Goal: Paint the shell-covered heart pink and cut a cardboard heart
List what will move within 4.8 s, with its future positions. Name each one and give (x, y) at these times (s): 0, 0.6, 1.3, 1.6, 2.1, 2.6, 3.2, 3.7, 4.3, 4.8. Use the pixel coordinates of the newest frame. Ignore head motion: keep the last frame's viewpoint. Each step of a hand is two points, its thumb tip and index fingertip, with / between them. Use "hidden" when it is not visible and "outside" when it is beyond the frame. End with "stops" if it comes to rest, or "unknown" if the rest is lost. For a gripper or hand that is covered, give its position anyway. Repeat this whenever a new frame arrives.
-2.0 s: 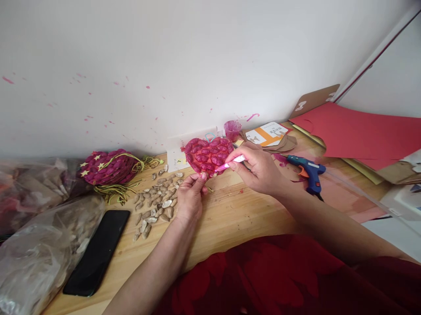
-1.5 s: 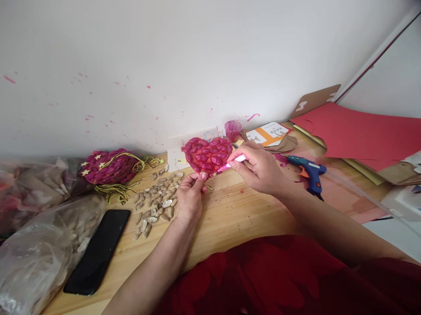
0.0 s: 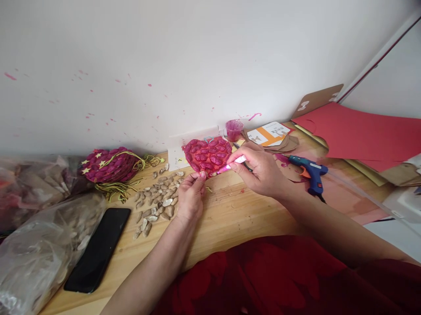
white and pink paintbrush: (231, 164) (232, 164) (232, 164) (231, 164) (232, 163) (231, 166) (229, 166) (232, 163) (238, 116) (235, 119)
right hand: (232, 163)/(231, 165) (233, 162)/(232, 163) (232, 162)/(232, 164) (233, 162)/(232, 164) (232, 162)/(232, 163) (231, 163)/(231, 165) (230, 165)/(229, 167) (233, 161)/(232, 163) (236, 117)/(239, 118) (230, 123)/(236, 123)

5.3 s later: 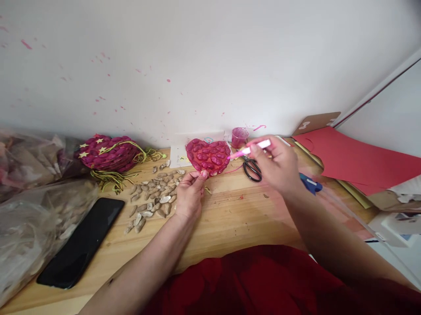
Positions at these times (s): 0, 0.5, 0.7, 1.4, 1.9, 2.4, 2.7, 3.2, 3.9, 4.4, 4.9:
white and pink paintbrush: (250, 150) (233, 173) (232, 174) (233, 174) (235, 173) stops
right hand: (250, 144)/(249, 145) (234, 173)/(231, 173) (233, 174)/(230, 174) (236, 173)/(232, 174) (237, 173)/(233, 174) stops

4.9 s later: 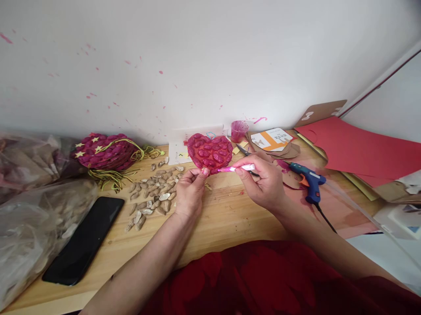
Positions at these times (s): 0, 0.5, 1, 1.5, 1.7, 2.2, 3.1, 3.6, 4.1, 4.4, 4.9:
pink shell-covered heart: (210, 151) (212, 151) (213, 153) (222, 165) (224, 165) (225, 166) (227, 166) (229, 167) (224, 165) (225, 165) (227, 164)
white and pink paintbrush: (236, 168) (236, 168) (235, 168) (237, 166) (237, 166) (234, 166) (239, 164) (242, 165) (239, 166) (246, 171) (247, 175)
left hand: (211, 169)/(204, 173) (213, 169)/(206, 173) (213, 169)/(206, 174) (216, 170)/(213, 174) (219, 175)/(217, 174) (224, 180)/(221, 174) (224, 181)/(225, 180) (224, 182)/(224, 186) (222, 182)/(222, 188) (223, 182)/(222, 189) (222, 183)/(225, 187)
right hand: (238, 168)/(235, 168) (238, 168)/(235, 168) (237, 167)/(234, 168) (238, 165)/(235, 166) (238, 165)/(237, 163) (237, 163)/(235, 163) (241, 161)/(239, 161) (245, 162)/(243, 163) (243, 164)/(239, 164) (249, 166)/(246, 167) (250, 174)/(246, 173)

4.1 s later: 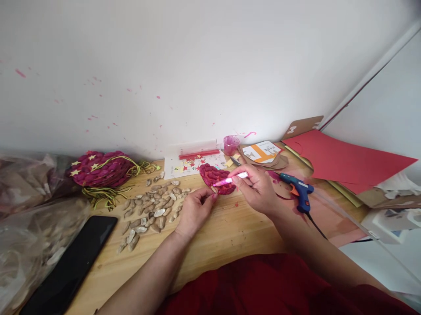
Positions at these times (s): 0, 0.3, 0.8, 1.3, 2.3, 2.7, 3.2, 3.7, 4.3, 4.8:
white and pink paintbrush: (231, 179) (237, 184) (238, 188) (234, 191) (239, 129) (233, 137) (237, 133) (237, 175) (228, 175) (228, 180)
right hand: (234, 177)/(231, 177) (240, 179)/(237, 179) (241, 186)/(237, 186) (238, 192)/(233, 192) (236, 129)/(239, 132) (229, 139)/(234, 141) (235, 133)/(238, 136) (238, 171)/(237, 172) (228, 173)/(227, 176) (227, 180)/(226, 182)

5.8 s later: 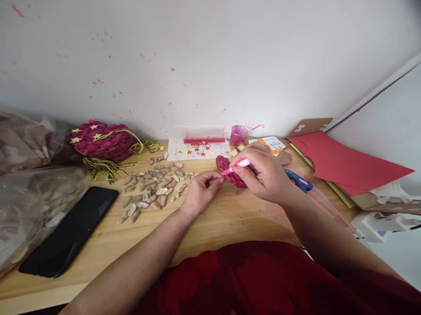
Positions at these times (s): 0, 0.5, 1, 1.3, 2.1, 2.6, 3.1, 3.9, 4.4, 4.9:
pink shell-covered heart: (231, 172) (233, 174) (236, 175) (235, 175) (237, 176) stops
white and pink paintbrush: (236, 167) (235, 165) (237, 168) (241, 165) (245, 163) (244, 166) (244, 168) (242, 163) (244, 160) (242, 158)
right hand: (236, 168)/(234, 170) (235, 163)/(234, 167) (237, 165)/(236, 169) (242, 161)/(241, 164) (246, 160)/(244, 161) (245, 163)/(244, 164) (246, 163)/(243, 164) (242, 160)/(240, 162) (245, 157)/(243, 158) (242, 154)/(241, 157)

